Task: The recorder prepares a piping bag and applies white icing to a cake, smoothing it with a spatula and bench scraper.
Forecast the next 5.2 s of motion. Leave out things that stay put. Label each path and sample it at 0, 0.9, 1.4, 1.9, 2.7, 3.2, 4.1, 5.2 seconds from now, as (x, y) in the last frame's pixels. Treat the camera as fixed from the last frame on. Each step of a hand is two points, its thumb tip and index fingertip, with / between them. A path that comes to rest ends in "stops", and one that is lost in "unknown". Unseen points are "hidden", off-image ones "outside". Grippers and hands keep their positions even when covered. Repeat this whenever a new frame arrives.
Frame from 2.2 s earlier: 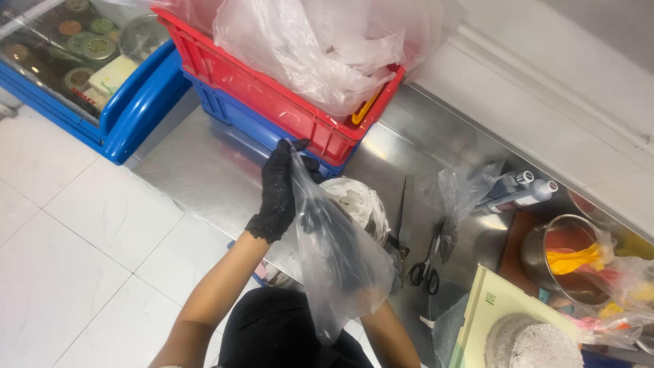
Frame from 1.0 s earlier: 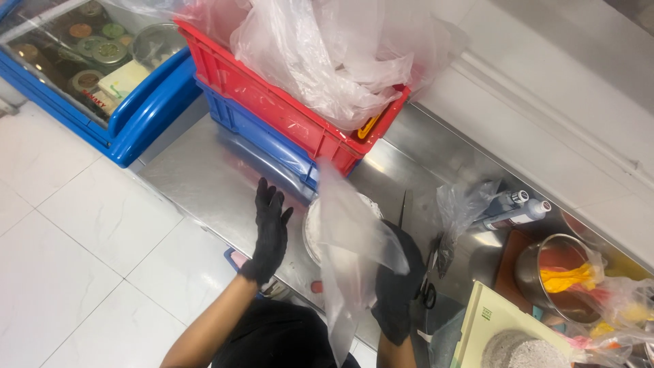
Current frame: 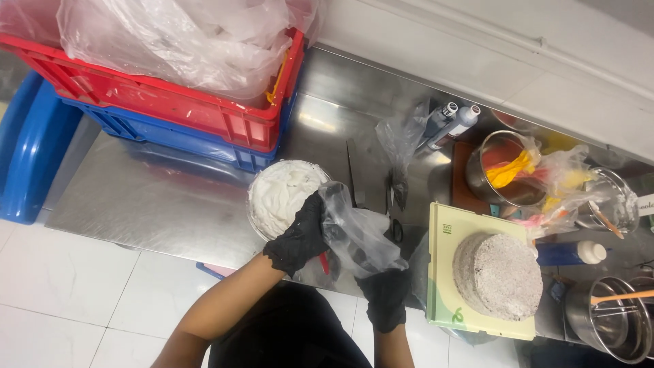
clear plastic piping bag: (358, 235) (301, 267) (276, 313) (192, 270) (237, 259) (237, 245) (246, 257) (235, 261)
red-handled spatula: (324, 262) (324, 262) (324, 262) (321, 238) (314, 229) (315, 232) (289, 268) (306, 229)
left hand: (323, 193)/(342, 198) (259, 246)/(261, 222) (225, 249)/(229, 238) (212, 254)/(223, 237) (273, 248)/(257, 221) (270, 238)/(254, 211) (269, 242)/(259, 208) (239, 252)/(248, 233)
right hand: (371, 265)/(385, 256) (348, 251)/(339, 228) (230, 272)/(226, 268) (329, 252)/(326, 239) (328, 237)/(325, 240) (330, 243)/(325, 244) (327, 302)/(313, 267) (315, 240)/(319, 250)

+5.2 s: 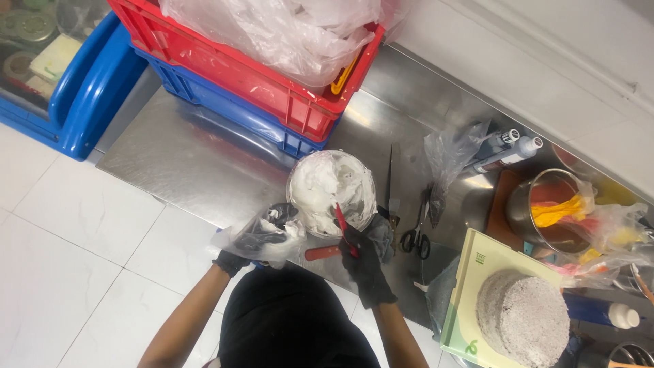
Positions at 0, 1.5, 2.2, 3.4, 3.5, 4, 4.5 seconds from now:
clear plastic piping bag: (264, 235) (273, 235) (274, 231) (257, 229) (267, 220) (245, 188) (302, 250)
red-handled spatula: (341, 220) (327, 218) (315, 261) (331, 245) (311, 252) (353, 242) (356, 221)
left hand: (270, 227)/(280, 210) (274, 216)/(284, 206) (293, 235)/(288, 190) (288, 235)/(277, 189) (284, 216)/(279, 181) (270, 184)/(264, 154) (299, 225)/(327, 211)
right hand: (346, 231)/(347, 242) (334, 226)/(328, 227) (334, 296)/(333, 280) (348, 269)/(341, 268) (333, 282)/(332, 267) (373, 275)/(377, 279) (377, 251)/(372, 242)

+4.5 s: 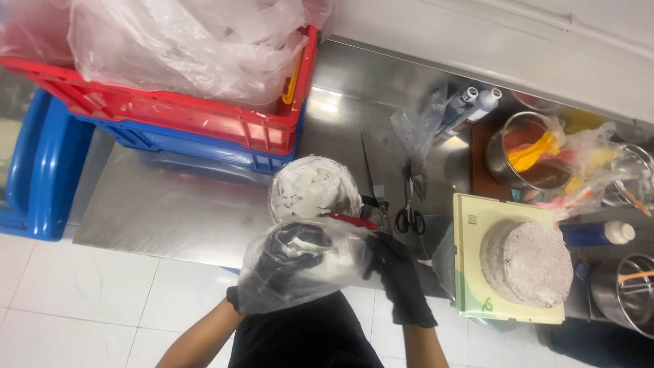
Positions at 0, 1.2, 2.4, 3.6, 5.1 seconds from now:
clear plastic piping bag: (304, 263) outside outside outside (572, 351)
round cake on square yellow-green board: (527, 263) (527, 263) (530, 275) (516, 265) (493, 268)
left hand: (293, 242)/(317, 219) outside (470, 310)/(469, 305) (453, 292)/(447, 291) (416, 267)/(445, 271)
right hand: (375, 243)/(369, 236) outside outside outside/(623, 360) (607, 350)/(598, 339)

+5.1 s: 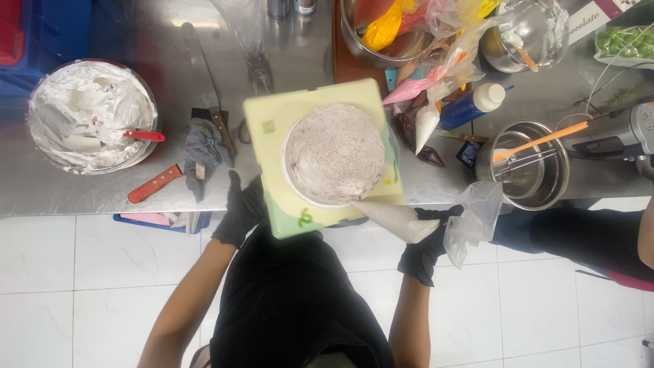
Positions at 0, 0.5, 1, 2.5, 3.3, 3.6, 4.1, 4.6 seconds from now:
clear plastic piping bag: (424, 223) (429, 218) (444, 228) (416, 231) (443, 225) (450, 229) (444, 218) (453, 219)
left hand: (234, 172)/(277, 170) (228, 167)/(272, 165) (235, 164)/(278, 164) (278, 189)/(296, 176) (239, 170)/(270, 166) (233, 164)/(266, 172) (238, 167)/(281, 171) (235, 159)/(276, 162)
right hand: (453, 213)/(450, 205) (456, 213)/(455, 202) (471, 221)/(472, 210) (433, 222)/(420, 217) (460, 213)/(451, 213) (458, 212)/(448, 214) (451, 203)/(441, 204) (492, 220)/(474, 197)

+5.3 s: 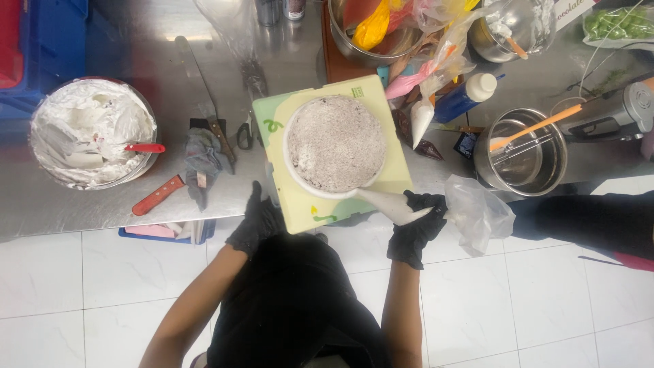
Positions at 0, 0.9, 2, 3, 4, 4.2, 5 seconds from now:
clear plastic piping bag: (434, 213) (464, 211) (457, 205) (488, 191) (465, 208) (478, 217) (497, 164)
round cake on square yellow-green board: (334, 147) (338, 159) (331, 157) (343, 157) (341, 155) (340, 155) (338, 149)
left hand: (270, 186)/(287, 184) (295, 196)/(286, 177) (306, 202)/(297, 174) (244, 177)/(276, 177) (285, 191)/(303, 188) (254, 180)/(286, 183) (236, 173)/(272, 172)
right hand: (440, 200)/(431, 203) (474, 200)/(461, 199) (455, 193)/(434, 201) (485, 176)/(462, 184) (429, 189)/(408, 193) (436, 188)/(417, 196) (446, 143)/(451, 135)

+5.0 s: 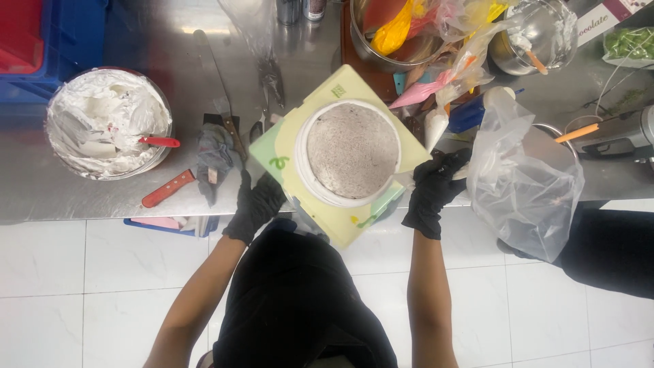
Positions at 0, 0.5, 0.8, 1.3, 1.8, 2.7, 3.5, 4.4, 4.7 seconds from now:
clear plastic piping bag: (511, 179) (520, 158) (556, 167) (477, 165) (482, 162) (476, 60) (483, 38) (413, 34) (413, 34)
left hand: (245, 171)/(282, 172) (262, 178)/(298, 190) (250, 177)/(287, 181) (275, 192)/(305, 194) (248, 182)/(282, 179) (253, 185)/(272, 193) (241, 218)/(254, 212) (224, 248)/(230, 248) (180, 235)/(193, 228)
right hand: (460, 154)/(466, 146) (479, 149)/(470, 138) (514, 172)/(506, 162) (422, 173)/(405, 176) (428, 163)/(418, 169) (432, 123)/(413, 121) (433, 66)/(427, 71) (206, 140)/(205, 118) (171, 143)/(178, 134)

